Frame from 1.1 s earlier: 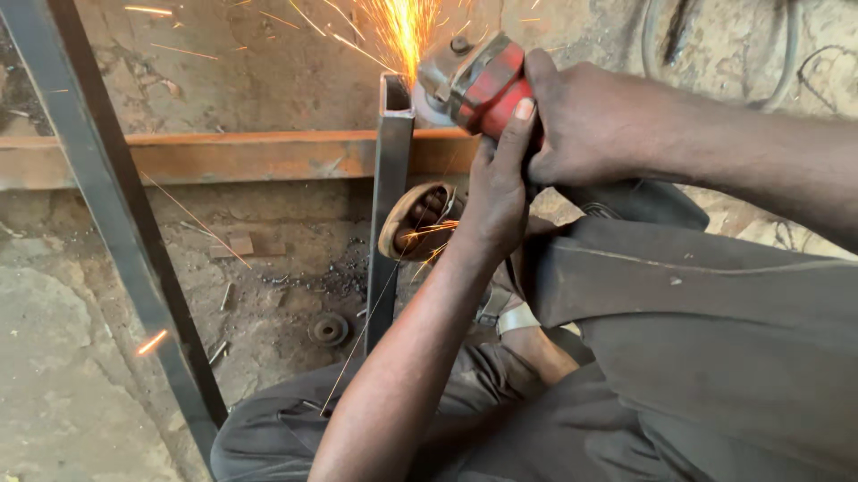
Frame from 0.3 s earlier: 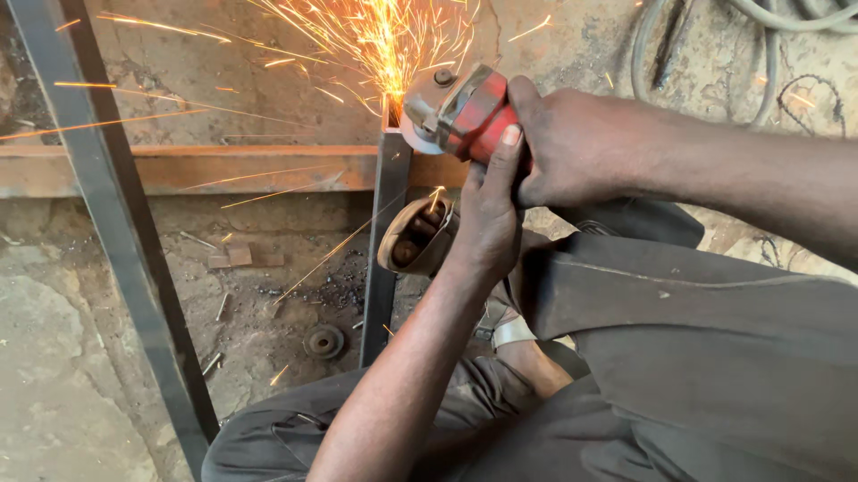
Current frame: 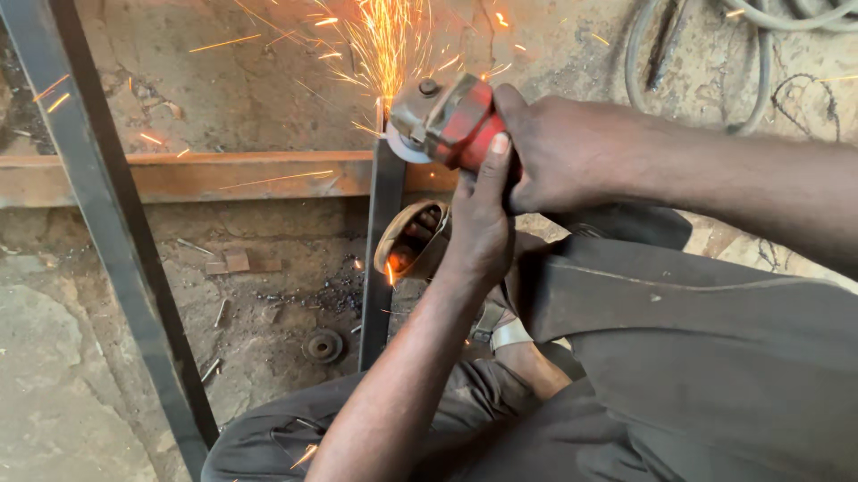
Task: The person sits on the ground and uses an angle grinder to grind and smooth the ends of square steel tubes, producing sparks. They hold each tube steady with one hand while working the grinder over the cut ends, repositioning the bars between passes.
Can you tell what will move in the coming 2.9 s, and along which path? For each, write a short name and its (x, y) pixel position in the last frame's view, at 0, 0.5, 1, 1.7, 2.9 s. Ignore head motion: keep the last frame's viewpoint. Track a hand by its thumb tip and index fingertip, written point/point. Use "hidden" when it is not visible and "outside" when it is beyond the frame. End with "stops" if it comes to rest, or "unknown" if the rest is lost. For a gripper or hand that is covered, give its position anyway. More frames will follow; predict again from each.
red and black angle grinder: (483, 138) (488, 132) (472, 127) (476, 121) (547, 120)
short square steel tube: (382, 234) (382, 234) (382, 234) (382, 234) (375, 202)
left hand: (497, 146)/(513, 130) (501, 138)/(517, 120) (486, 131)/(509, 112) (488, 121)/(514, 103) (388, 282)/(353, 279)
right hand: (521, 189)/(526, 112) (513, 192)/(521, 100) (512, 191)/(517, 93) (519, 186)/(515, 85) (544, 158)/(544, 117)

